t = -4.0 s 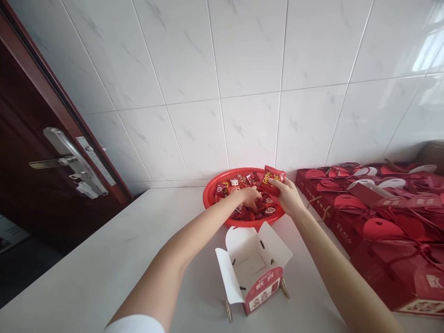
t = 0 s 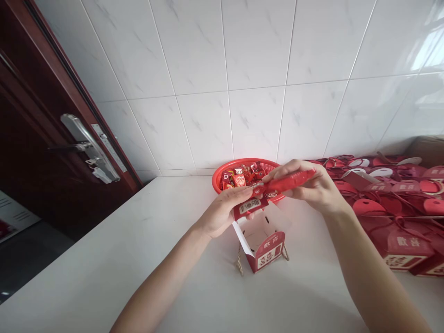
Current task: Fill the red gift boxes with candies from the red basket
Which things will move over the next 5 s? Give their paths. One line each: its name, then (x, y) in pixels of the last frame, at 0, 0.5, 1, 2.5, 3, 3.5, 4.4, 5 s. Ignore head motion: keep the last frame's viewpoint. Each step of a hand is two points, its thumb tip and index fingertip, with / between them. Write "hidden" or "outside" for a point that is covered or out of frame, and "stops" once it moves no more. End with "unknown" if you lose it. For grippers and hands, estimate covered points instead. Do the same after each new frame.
red gift box with gold twine handles: (261, 242) (261, 242) (261, 242) (258, 245) (261, 244) (265, 248) (270, 252) (273, 248)
red snack packet with yellow lettering: (286, 182) (297, 179) (281, 197) (253, 240) (257, 240) (257, 240) hidden hidden
dark red candy packet with a label: (250, 205) (251, 189) (227, 190) (241, 226) hidden hidden hidden hidden
left hand: (255, 187)/(261, 204) (252, 193)/(252, 198) (239, 188)/(241, 181) (240, 237)/(246, 225) (245, 239)/(245, 228) unknown
right hand: (283, 190)/(278, 181) (298, 185)/(291, 179) (276, 201)/(265, 191) (258, 230)/(254, 244) (276, 233)/(272, 235) (291, 261)/(284, 232) (288, 251)/(278, 233) (296, 227)/(281, 225)

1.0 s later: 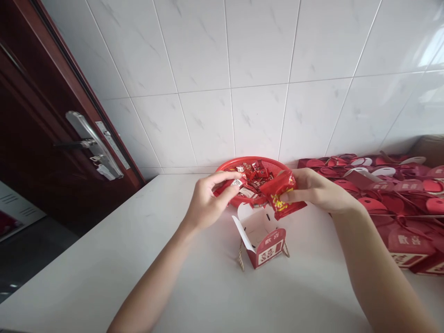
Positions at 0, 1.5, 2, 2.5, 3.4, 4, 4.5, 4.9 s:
red gift box with gold twine handles: (262, 238) (259, 242) (262, 240) (265, 244) (270, 249) (274, 245) (277, 239) (275, 238)
red snack packet with yellow lettering: (282, 194) (254, 237) (258, 236) (258, 236) hidden hidden hidden hidden
dark red candy packet with a label: (229, 187) (242, 223) hidden hidden hidden hidden hidden hidden
left hand: (241, 185)/(243, 178) (241, 233)/(247, 222) (246, 236)/(246, 225) unknown
right hand: (278, 198)/(267, 188) (259, 226)/(254, 240) (277, 230)/(273, 232) (291, 258)/(285, 229) (288, 248)/(279, 230) (297, 224)/(282, 223) (290, 233)/(283, 224) (295, 228)/(291, 216)

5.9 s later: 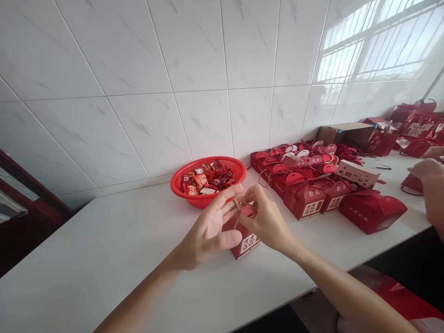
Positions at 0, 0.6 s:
red gift box with gold twine handles: (243, 236) (333, 233)
left hand: (242, 234)/(246, 187) (245, 234)/(252, 207)
right hand: (243, 214)/(247, 203) (346, 197)/(355, 197)

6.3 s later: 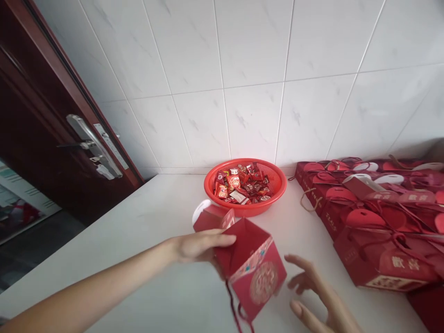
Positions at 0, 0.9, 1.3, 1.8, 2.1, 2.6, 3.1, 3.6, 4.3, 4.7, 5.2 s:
red gift box with red rope handles: (250, 266) (246, 256) (258, 254) (258, 249) (261, 253) (264, 252) (262, 259) stops
red gift box with white rounded flap: (212, 220) (201, 216) stops
left hand: (234, 244)/(248, 252) (237, 222)/(238, 232) (250, 233)/(248, 213) (256, 225)/(261, 219) (268, 241)/(264, 217) (250, 216)/(261, 223) (266, 233)/(253, 227) (250, 260)/(252, 228) (242, 279)/(254, 222) (240, 276)/(254, 223) (243, 273)/(257, 222)
right hand: (294, 292)/(288, 254) (271, 246)/(268, 227) (272, 227)/(268, 221) (278, 233)/(264, 224) (270, 234)/(263, 225) (274, 224)/(283, 247) (274, 246)/(268, 221) (280, 254)/(270, 219) (286, 254)/(275, 219) (288, 258)/(275, 223) (279, 244)/(278, 220)

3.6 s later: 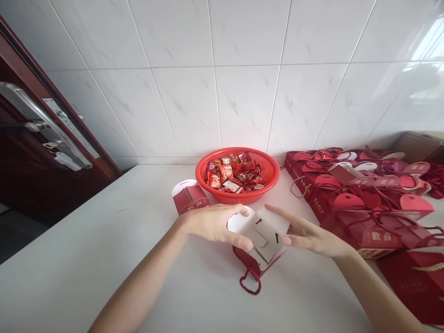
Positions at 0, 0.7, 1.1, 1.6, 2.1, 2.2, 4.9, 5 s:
red gift box with red rope handles: (259, 243) (258, 244) (259, 244) (257, 243) (258, 235) (258, 235) (249, 227) (249, 227)
left hand: (252, 246)/(248, 215) (243, 264)/(250, 210) (241, 261)/(250, 210) (243, 258)/(253, 209) (242, 249)/(249, 203) (242, 249)/(249, 202) unknown
right hand: (278, 237)/(266, 206) (285, 237)/(269, 206) (286, 240)/(269, 209) (278, 228)/(273, 206) (283, 240)/(268, 206) (284, 247)/(270, 204) (277, 218)/(271, 199) (278, 218)/(270, 199)

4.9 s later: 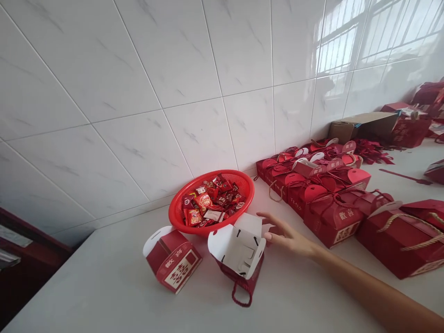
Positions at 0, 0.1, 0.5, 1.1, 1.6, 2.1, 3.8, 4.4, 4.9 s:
small red and white candy packet: (214, 215) (214, 215) (214, 215) hidden hidden (213, 188) (210, 192) (208, 195) hidden
right hand: (263, 234)/(254, 215) (264, 234)/(253, 216) (263, 236)/(252, 218) (265, 228)/(253, 217) (265, 228)/(254, 218) (263, 230)/(254, 221) (223, 187)/(224, 183) (227, 186)/(224, 182) (227, 184)/(226, 181)

